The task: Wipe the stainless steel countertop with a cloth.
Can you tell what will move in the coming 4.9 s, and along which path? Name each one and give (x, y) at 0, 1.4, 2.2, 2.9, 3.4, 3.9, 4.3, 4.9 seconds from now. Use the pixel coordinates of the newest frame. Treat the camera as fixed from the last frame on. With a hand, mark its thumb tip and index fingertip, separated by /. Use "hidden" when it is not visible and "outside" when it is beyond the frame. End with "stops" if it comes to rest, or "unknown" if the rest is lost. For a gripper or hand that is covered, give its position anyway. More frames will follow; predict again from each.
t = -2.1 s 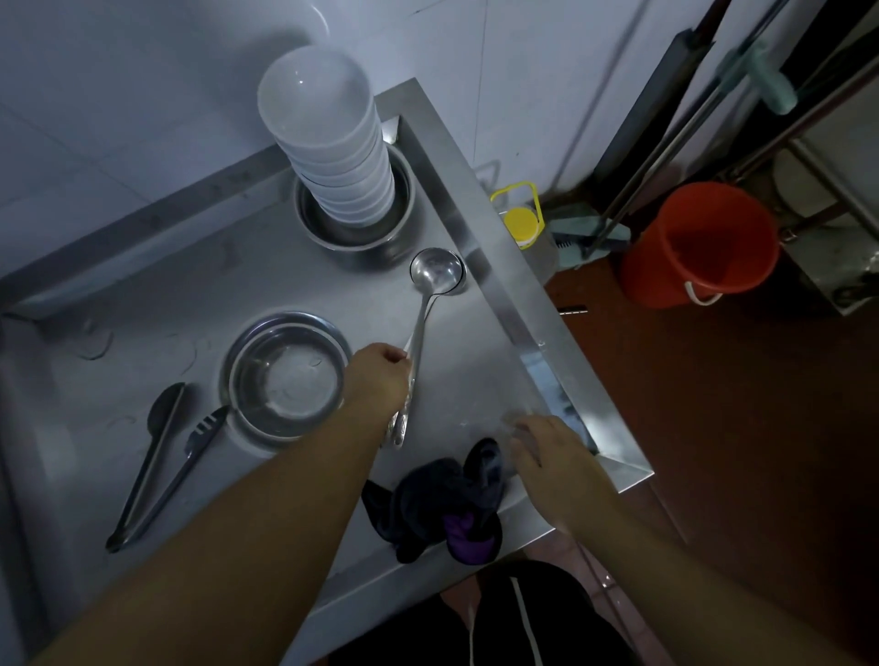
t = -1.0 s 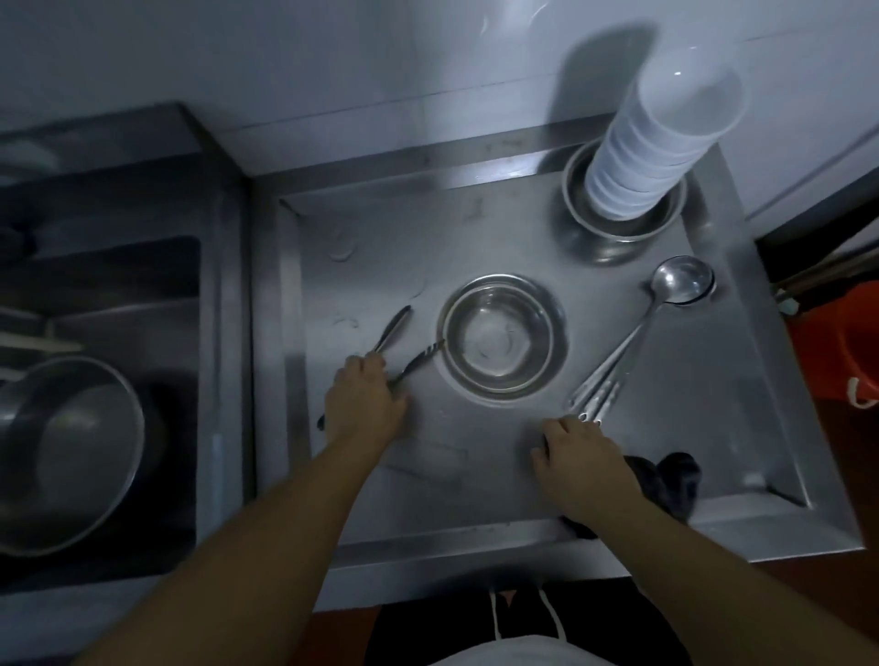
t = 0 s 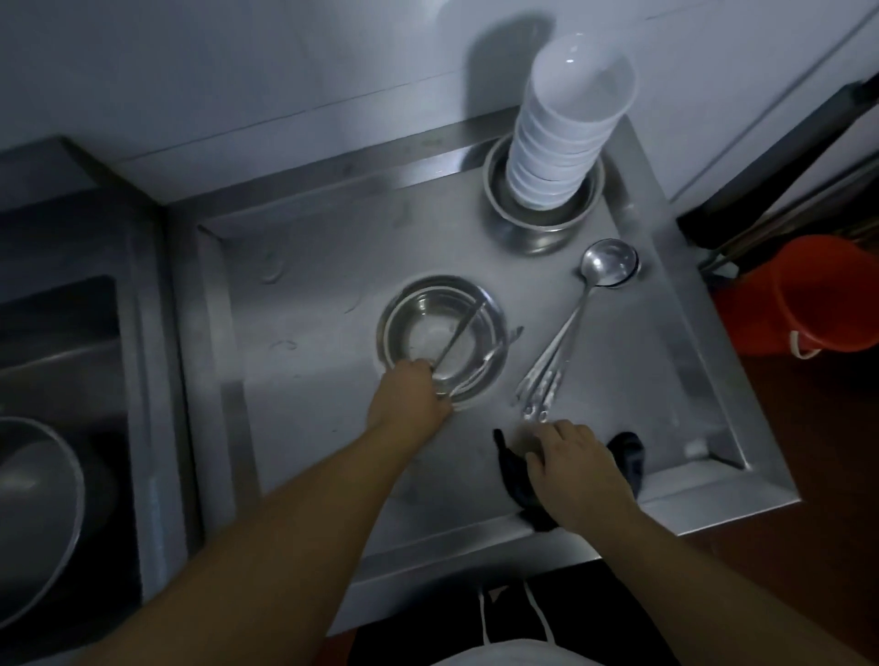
steel tongs: (460, 364) (555, 373) stops
dark cloth with purple side: (556, 478) (554, 489) (380, 472) (270, 395) (304, 469) (334, 284) (320, 323) (253, 228)
left hand: (447, 397)/(429, 384) (415, 403)/(411, 403) (206, 426)/(221, 421) (169, 432)/(182, 420) (185, 423)/(196, 416) (243, 354)/(247, 348) (255, 334)/(261, 333) (199, 332)/(213, 329)
right hand: (531, 452)/(537, 440) (538, 525)/(519, 486) (376, 494)/(363, 463) (270, 415)/(237, 385) (300, 497)/(267, 473) (328, 298)/(317, 267) (320, 345)/(296, 329) (230, 241)/(248, 204)

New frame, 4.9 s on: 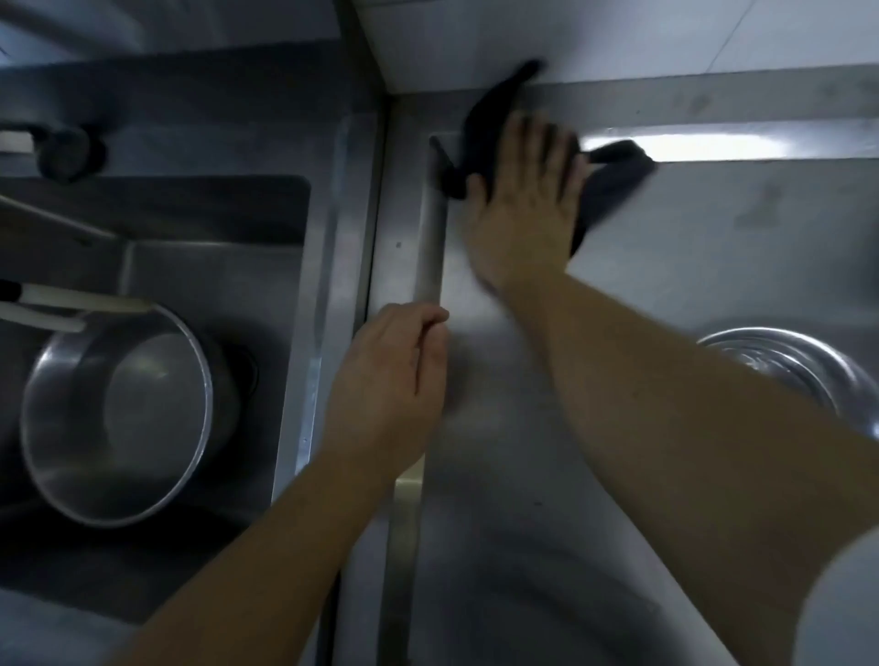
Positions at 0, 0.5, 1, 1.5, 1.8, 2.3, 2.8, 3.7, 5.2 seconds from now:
dark cloth with purple side: (533, 165) (526, 368) (456, 205) (416, 565) outside outside outside hidden hidden
left hand: (437, 324)/(445, 316) (423, 337)/(435, 330) (341, 398)/(358, 385) (325, 461)/(348, 450) (322, 501)/(347, 490) (518, 659)/(514, 635) outside unknown
right hand: (482, 174)/(524, 121) (526, 390)/(490, 355) (418, 210)/(431, 161) (376, 614)/(350, 561) outside outside outside unknown

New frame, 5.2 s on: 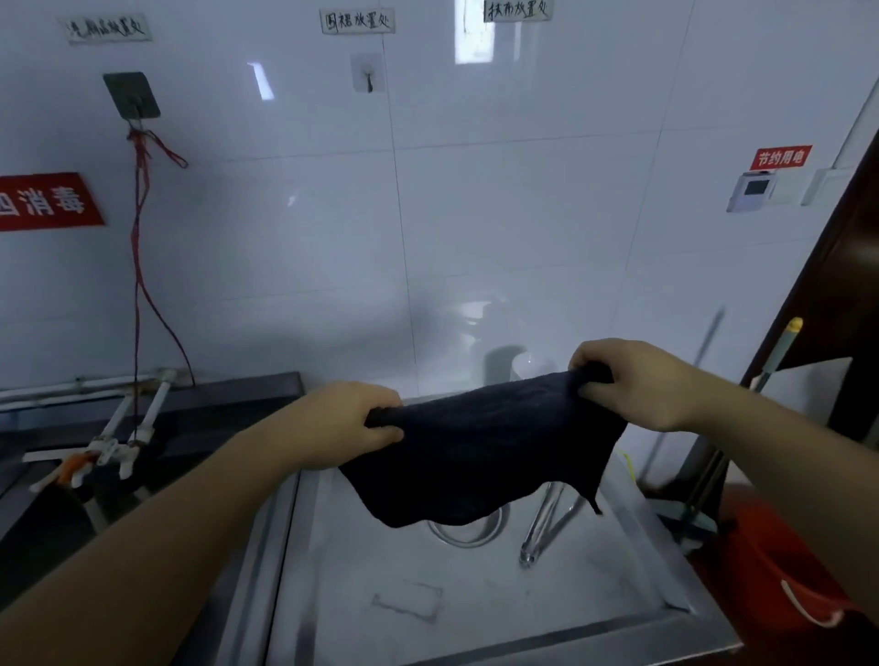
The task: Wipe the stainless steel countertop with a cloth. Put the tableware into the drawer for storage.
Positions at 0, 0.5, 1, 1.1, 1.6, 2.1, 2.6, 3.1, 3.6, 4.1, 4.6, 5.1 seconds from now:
steel tongs: (548, 519) (548, 519) (548, 519) (548, 519) (548, 519) (548, 519) (556, 512) (556, 511) (533, 495) (472, 504) (462, 511) (457, 524)
dark cloth with purple side: (488, 446) (558, 515) (648, 640) (654, 660) (605, 641) (605, 642) (586, 644) stops
left hand: (404, 431)/(394, 437) (458, 511)/(468, 512) (547, 648)/(557, 651) (549, 665)/outside (505, 621)/(508, 623) (556, 651)/(548, 630) (554, 552)/(534, 532) (554, 529)/(535, 514) (541, 517)/(526, 514) (484, 527)/(472, 527) (476, 534)/(460, 536) (487, 554)/(475, 564)
right hand: (588, 388)/(576, 384) (656, 486)/(650, 482) (729, 621)/(720, 615) (735, 636)/(732, 630) (667, 593)/(665, 600) (659, 615)/(644, 610) (630, 574)/(626, 572) (595, 557)/(593, 555) (574, 530)/(575, 531) (547, 508)/(563, 514) (558, 518)/(553, 520) (584, 507)/(585, 517)

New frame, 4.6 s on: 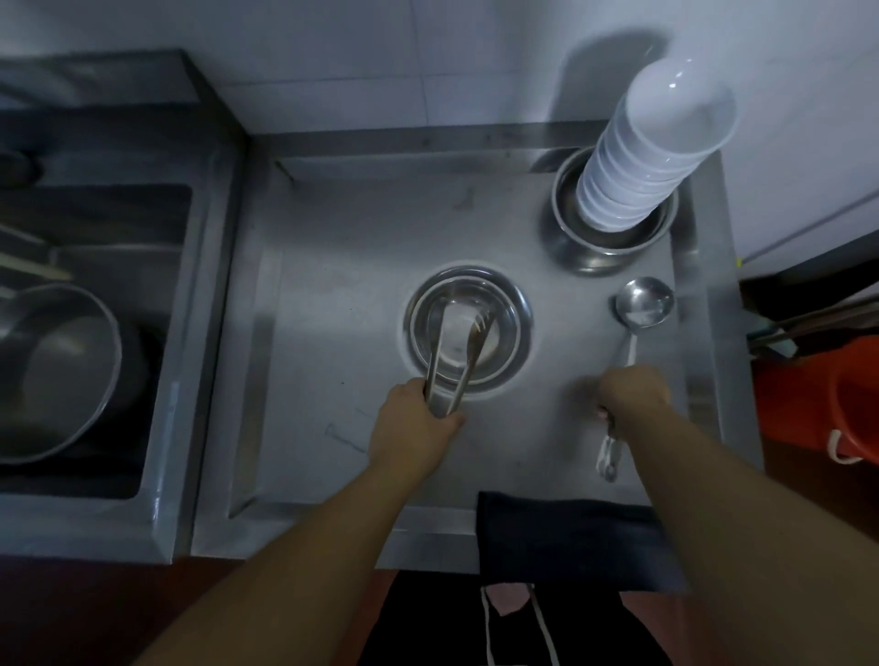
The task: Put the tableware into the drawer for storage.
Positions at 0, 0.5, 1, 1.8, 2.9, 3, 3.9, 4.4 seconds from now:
steel tongs: (453, 360) (425, 460) outside hidden hidden hidden hidden hidden
bunch of steel ladles: (629, 364) (625, 376) (283, 569) hidden hidden hidden outside outside
left hand: (461, 410)/(439, 403) (454, 505)/(430, 521) outside unknown
right hand: (598, 391)/(589, 390) (649, 416)/(643, 422) (326, 599)/(366, 601) unknown

